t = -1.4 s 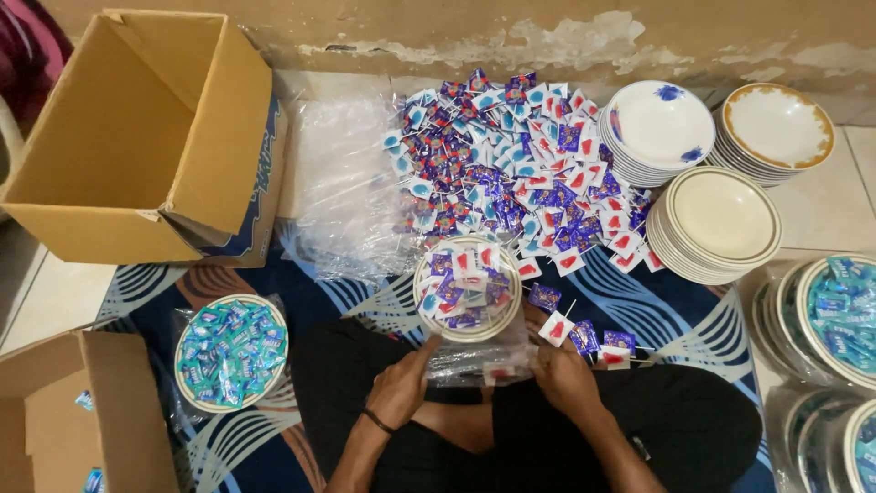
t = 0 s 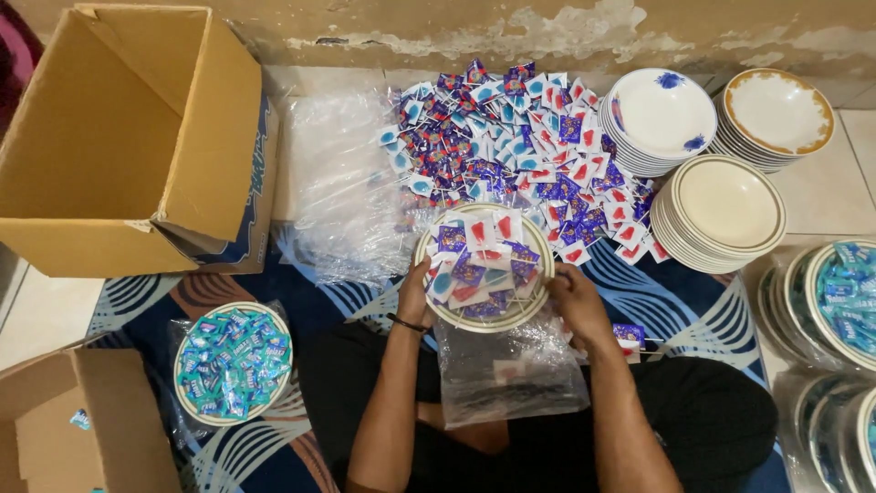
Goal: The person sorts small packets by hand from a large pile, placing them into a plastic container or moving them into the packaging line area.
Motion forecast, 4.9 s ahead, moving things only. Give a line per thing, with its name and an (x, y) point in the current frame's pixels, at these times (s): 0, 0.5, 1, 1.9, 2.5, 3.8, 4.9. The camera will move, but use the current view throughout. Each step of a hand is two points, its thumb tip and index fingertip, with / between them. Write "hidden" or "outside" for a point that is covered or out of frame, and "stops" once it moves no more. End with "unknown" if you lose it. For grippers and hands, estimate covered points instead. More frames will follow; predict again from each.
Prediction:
plate of lollipops in a clear plastic bag: (483, 268) (491, 252) (517, 264) (532, 260) (517, 264) (502, 269) (566, 273)
left hand: (432, 254)/(424, 239) (429, 243)/(416, 227) (457, 245)/(442, 218) (454, 258)/(464, 246) (454, 258)/(429, 248) (433, 278)/(408, 265) (458, 274)/(422, 244)
right hand: (534, 282)/(531, 268) (475, 342)/(456, 334) (570, 303)/(540, 263) (556, 322)/(538, 261) (531, 328)/(519, 276) (540, 311)/(532, 274) (600, 313)/(585, 281)

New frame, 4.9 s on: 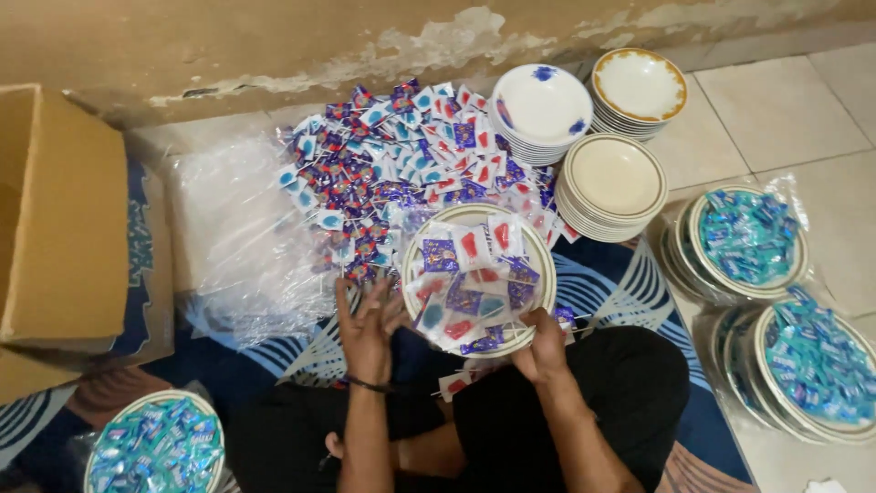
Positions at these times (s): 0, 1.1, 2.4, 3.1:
plate of lollipops in a clear plastic bag: (479, 279) (787, 231) (761, 245) (761, 245)
left hand: (377, 305)/(335, 283) (343, 314)/(332, 301) (369, 321)/(360, 302) (380, 329)/(369, 309)
right hand: (521, 309)/(503, 281) (777, 272)/(783, 265) (448, 284)/(444, 271) (411, 324)/(414, 288)

